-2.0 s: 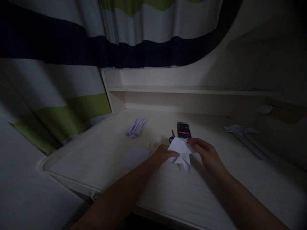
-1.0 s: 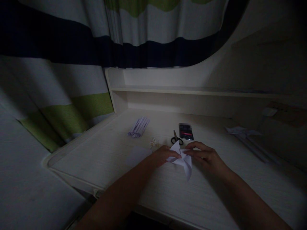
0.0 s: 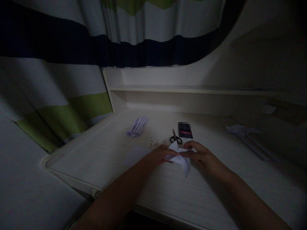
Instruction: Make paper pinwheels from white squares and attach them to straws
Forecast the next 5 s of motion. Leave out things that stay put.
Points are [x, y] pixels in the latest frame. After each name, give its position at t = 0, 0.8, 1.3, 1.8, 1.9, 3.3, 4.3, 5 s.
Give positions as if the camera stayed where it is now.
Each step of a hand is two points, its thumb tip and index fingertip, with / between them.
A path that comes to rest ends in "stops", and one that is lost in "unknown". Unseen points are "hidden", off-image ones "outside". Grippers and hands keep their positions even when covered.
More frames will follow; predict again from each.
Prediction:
white folded paper pinwheel: [180, 157] [182, 162] [182, 151] [182, 143] [182, 144] [182, 146] [181, 146] [185, 157]
left hand: [180, 155]/[180, 154] [181, 163]/[179, 161] [175, 143]/[178, 145] [182, 149]/[182, 147] [182, 149]/[182, 147] [181, 151]/[181, 150] [180, 150]/[180, 149] [183, 161]/[179, 161]
right hand: [188, 157]/[178, 156] [183, 162]/[181, 161] [185, 152]/[185, 153] [183, 148]/[182, 148] [183, 148]/[183, 149] [182, 149]/[184, 153] [182, 148]/[180, 151] [188, 146]/[186, 143]

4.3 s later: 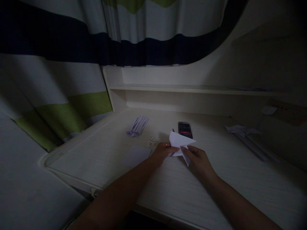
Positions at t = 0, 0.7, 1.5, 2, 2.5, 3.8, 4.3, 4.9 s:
white folded paper pinwheel: [181, 146] [184, 157] [181, 157] [181, 157] [181, 156] [177, 146] [180, 148] [180, 158]
left hand: [179, 149]/[179, 148] [182, 161]/[179, 161] [180, 157]/[181, 155] [180, 157]/[180, 155] [180, 156]/[181, 154] [176, 148]/[176, 147] [181, 150]/[180, 150] [179, 150]/[174, 136]
right hand: [181, 148]/[180, 151] [187, 146]/[186, 143] [187, 153]/[182, 153] [189, 155]/[181, 156] [188, 155]/[180, 156] [181, 147]/[181, 150] [182, 149]/[182, 149] [182, 158]/[181, 157]

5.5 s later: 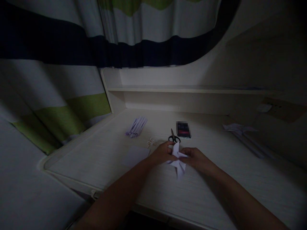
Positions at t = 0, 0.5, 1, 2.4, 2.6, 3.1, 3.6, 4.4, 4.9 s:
white folded paper pinwheel: [178, 159] [177, 147] [178, 150] [159, 138] [160, 139] [164, 141] [165, 140] [169, 143] [171, 144]
black-handled scissors: [174, 137] [174, 137] [174, 137] [181, 148] [182, 150] [183, 156] [195, 141] [197, 149] [191, 155]
left hand: [178, 161]/[177, 146] [176, 148]/[170, 139] [178, 151]/[175, 143] [159, 138]/[155, 135] [160, 139]/[156, 136] [163, 142]/[159, 136] [164, 141]/[160, 136] [168, 144]/[164, 138] [170, 146]/[166, 139]
right hand: [179, 159]/[177, 158] [181, 147]/[183, 145] unknown

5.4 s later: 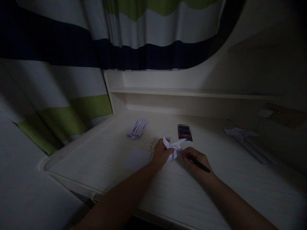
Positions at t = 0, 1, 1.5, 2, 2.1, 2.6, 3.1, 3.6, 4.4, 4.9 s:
black-handled scissors: [193, 160] [191, 165] [190, 169] [193, 161] [193, 161] [192, 165] [192, 162] [194, 161] [192, 167] [192, 162]

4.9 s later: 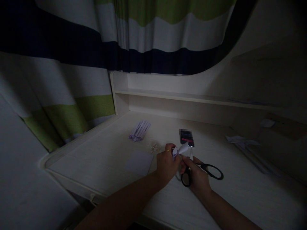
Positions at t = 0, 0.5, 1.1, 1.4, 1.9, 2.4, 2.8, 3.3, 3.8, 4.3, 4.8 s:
black-handled scissors: [196, 168] [196, 175] [196, 168] [197, 176] [197, 167] [198, 172] [198, 176] [195, 166] [199, 168] stops
left hand: [178, 155]/[175, 147] [176, 158]/[175, 148] [178, 155]/[176, 148] [177, 157]/[175, 147] [177, 156]/[175, 147] [178, 157]/[175, 148] [178, 157]/[176, 149] [178, 154]/[176, 148] [178, 154]/[175, 149] [179, 154]/[178, 153] [179, 154]/[178, 156]
right hand: [184, 157]/[184, 165] [186, 168]/[182, 166] [185, 158]/[184, 167] [186, 168]/[183, 166] [183, 160]/[184, 169] [184, 162]/[183, 165] [185, 167]/[183, 165] [185, 156]/[183, 162] [183, 157]/[186, 163] stops

